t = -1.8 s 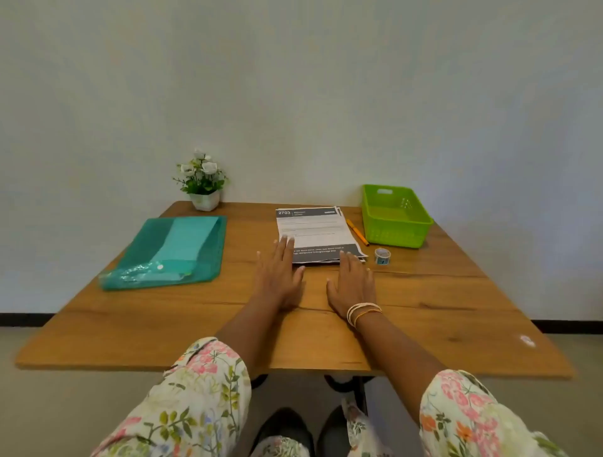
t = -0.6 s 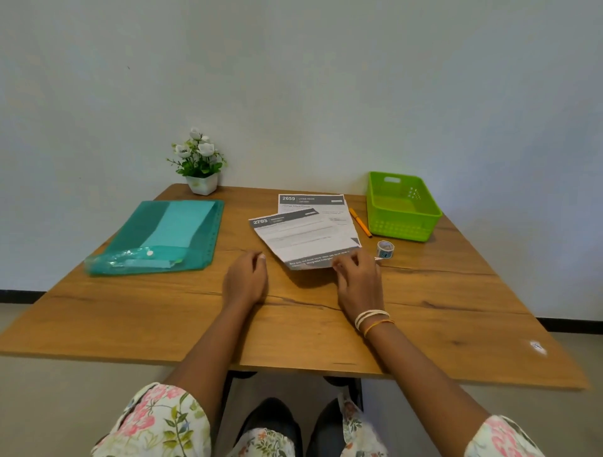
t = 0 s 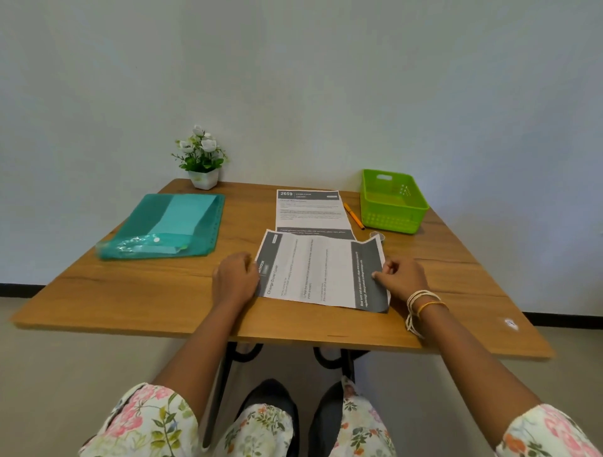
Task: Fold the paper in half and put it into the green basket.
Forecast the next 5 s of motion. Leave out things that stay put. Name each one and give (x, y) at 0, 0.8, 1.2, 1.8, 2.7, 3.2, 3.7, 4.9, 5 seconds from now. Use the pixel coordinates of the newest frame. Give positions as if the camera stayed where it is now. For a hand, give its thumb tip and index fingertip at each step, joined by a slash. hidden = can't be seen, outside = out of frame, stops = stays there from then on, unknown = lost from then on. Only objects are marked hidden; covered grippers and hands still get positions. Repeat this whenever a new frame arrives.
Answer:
printed paper sheet numbered 2703: (320, 270) (319, 278) (315, 280) (318, 280) (328, 281) (329, 277) (330, 275) stops
left hand: (252, 258)/(248, 252) (258, 257)/(248, 245) (269, 267)/(260, 248) (266, 266)/(256, 247) (300, 280)/(297, 267) (308, 278)/(287, 260) (290, 255)/(284, 246) (332, 282)/(317, 263) (327, 278)/(319, 264)
right hand: (374, 275)/(383, 276) (372, 278)/(377, 249) (362, 269)/(367, 253) (326, 278)/(333, 262) (339, 271)/(332, 266) (325, 282)/(322, 274) (324, 279)/(322, 268) (351, 278)/(344, 271) (349, 277)/(341, 272)

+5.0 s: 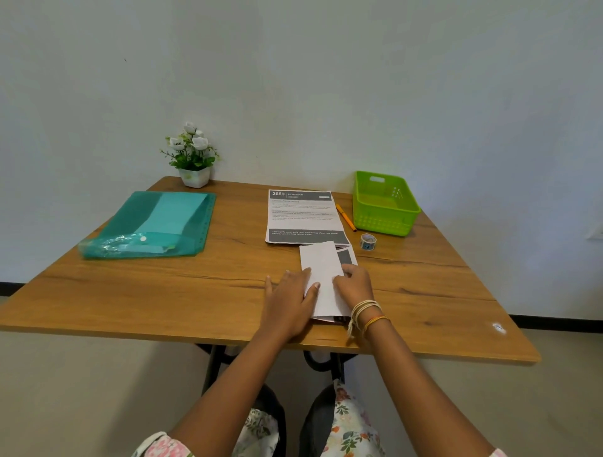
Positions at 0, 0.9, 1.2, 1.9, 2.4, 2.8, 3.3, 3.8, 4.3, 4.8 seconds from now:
printed paper sheet numbered 2703: (324, 277) (312, 266) (314, 273) (318, 282) (321, 276) (325, 276) (334, 270) (323, 260) stops
teal plastic folder: (154, 223) (154, 223) (154, 223) (154, 223) (154, 223) (154, 223) (154, 223) (154, 223) (177, 223) (210, 230)
left hand: (316, 280)/(309, 265) (291, 267)/(292, 250) (307, 272)/(308, 258) (313, 289)/(316, 275) (310, 284)/(312, 263) (294, 277)/(293, 256) (301, 276)/(296, 255) (230, 269)/(227, 250) (222, 262)/(211, 244) (216, 264)/(221, 245)
right hand: (339, 279)/(331, 274) (308, 294)/(307, 273) (340, 278)/(332, 261) (346, 282)/(332, 262) (319, 280)/(324, 262) (349, 279)/(358, 263) (319, 278)/(328, 259) (262, 267)/(272, 252) (247, 250)/(248, 244) (264, 250)/(261, 237)

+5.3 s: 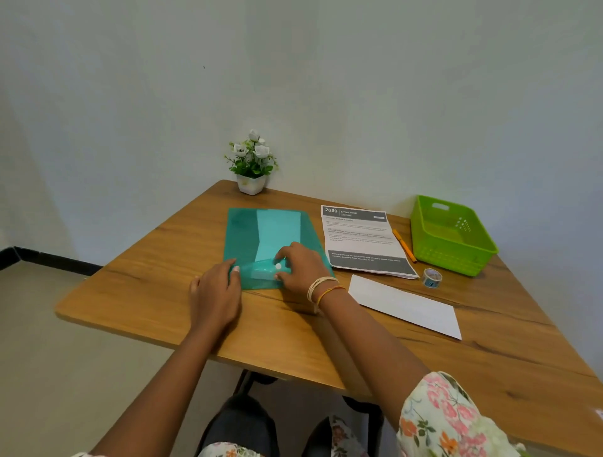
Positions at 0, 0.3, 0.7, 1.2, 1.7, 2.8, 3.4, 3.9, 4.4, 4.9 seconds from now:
teal plastic folder: (271, 247) (276, 251) (276, 251) (274, 251) (275, 251) (271, 248) (260, 246) (253, 240) (258, 240) (248, 235)
white envelope with yellow strip: hidden hidden hidden (281, 251) (286, 255) (288, 257) (343, 225) (316, 224) (327, 209) (309, 254)
left hand: (233, 267)/(233, 260) (233, 263)/(237, 264) (243, 278)/(236, 266) (240, 274)/(238, 271) (253, 282)/(256, 261) (262, 281)/(266, 268) (255, 274)/(257, 273) (256, 274)/(251, 284) (249, 269)/(246, 280) (207, 273)/(202, 277)
right hand: (275, 273)/(277, 259) (286, 302)/(282, 294) (284, 281)/(286, 276) (282, 286)/(288, 285) (294, 291)/(282, 283) (314, 256)/(316, 250) (417, 173)/(413, 155) (377, 200)/(376, 173) (375, 203)/(381, 199) (315, 289)/(304, 276)

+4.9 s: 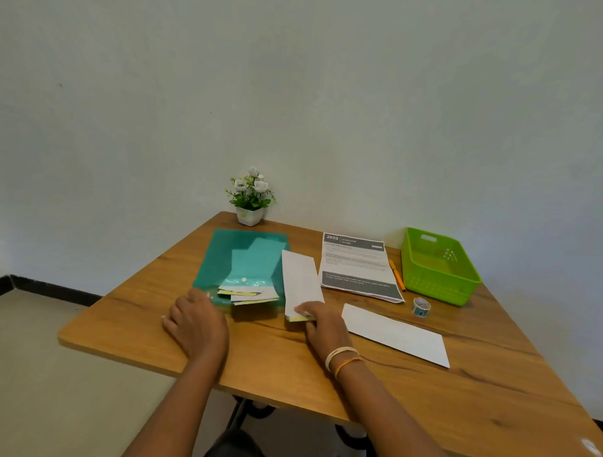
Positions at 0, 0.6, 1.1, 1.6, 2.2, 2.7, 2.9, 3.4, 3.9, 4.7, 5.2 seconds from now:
printed paper sheet numbered 2703: (396, 335) (396, 335) (396, 335) (400, 328) (413, 340) (402, 345) (403, 355) (389, 352) (370, 343) (361, 319) (351, 320)
white envelope with yellow strip: (301, 284) (304, 281) (311, 286) (313, 286) (315, 291) (311, 289) (310, 286) (312, 285) (318, 287) stops
left hand: (204, 301)/(199, 305) (257, 300)/(258, 282) (321, 318)/(323, 305) (343, 321)/(338, 307) (344, 318)/(334, 309) (342, 321)/(336, 314) (338, 316)/(334, 314) (337, 316)/(335, 313) (335, 314)/(334, 307) (335, 314)/(334, 307) (339, 317)/(341, 313)
right hand: (307, 318)/(296, 305) (300, 319)/(299, 298) (365, 330)/(353, 300) (397, 329)/(406, 315) (407, 321)/(406, 322) (396, 326)/(391, 323) (391, 335)/(392, 332) (372, 340)/(382, 340) (355, 322)/(366, 326) (369, 325)/(360, 311) (352, 317)/(361, 311)

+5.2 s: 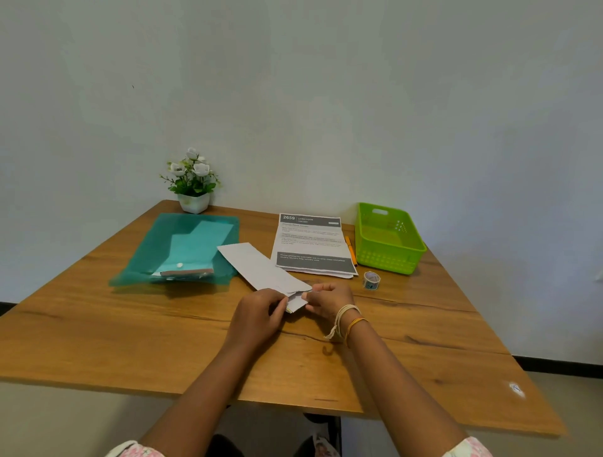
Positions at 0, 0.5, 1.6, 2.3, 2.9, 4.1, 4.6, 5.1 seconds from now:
white envelope with yellow strip: (263, 270) (270, 273) (271, 276) (272, 276) (260, 251) (320, 301) (312, 299) (304, 296)
small roll of stamps: (371, 280) (371, 280) (371, 280) (371, 280) (371, 280) (371, 280) (366, 286) (344, 309)
left hand: (286, 301)/(288, 296) (284, 300)/(286, 294) (288, 309)/(289, 302) (291, 311)/(288, 299) (231, 267)/(231, 257) (277, 293)/(275, 284) (309, 299)/(312, 291) (335, 302)/(341, 291)
right hand: (300, 298)/(309, 291) (302, 302)/(304, 289) (295, 313)/(293, 311) (294, 306)/(315, 300) (287, 278)/(288, 283) (375, 295)/(371, 282) (368, 293)/(368, 293) (354, 306)/(352, 313)

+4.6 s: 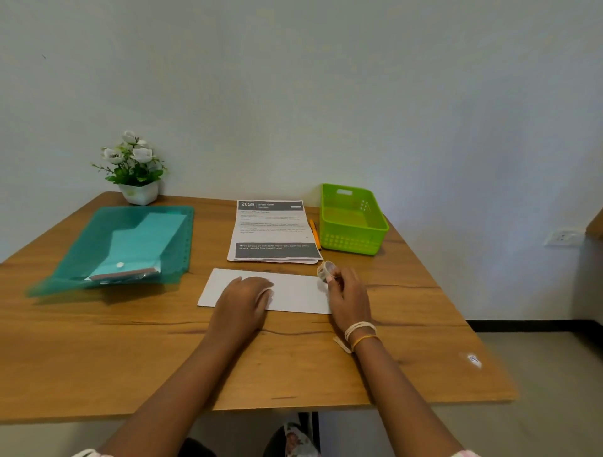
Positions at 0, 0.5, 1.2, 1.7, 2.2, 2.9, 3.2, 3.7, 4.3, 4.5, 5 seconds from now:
small roll of stamps: (327, 271) (303, 298) (296, 301) (296, 295) (293, 295) (318, 261) (329, 263) stops
small blue-green stamp: hidden hidden hidden hidden (319, 288) (328, 288) (329, 288) (324, 293) (317, 301) stops
left hand: (268, 291)/(271, 281) (295, 291)/(302, 279) (289, 291)/(293, 282) (287, 288)/(288, 279) (283, 288)/(286, 279) (316, 254)/(308, 256) (327, 248)/(317, 256) (310, 295)/(310, 288) (304, 294)/(308, 290) (303, 294)/(310, 293) (312, 298)/(313, 295)
right hand: (330, 278)/(330, 278) (314, 294)/(312, 301) (306, 300)/(306, 298) (314, 298)/(312, 299) (327, 282)/(323, 282) (336, 285)/(334, 283) (337, 285)/(334, 283) (327, 286)/(324, 285) (318, 295)/(317, 295) stops

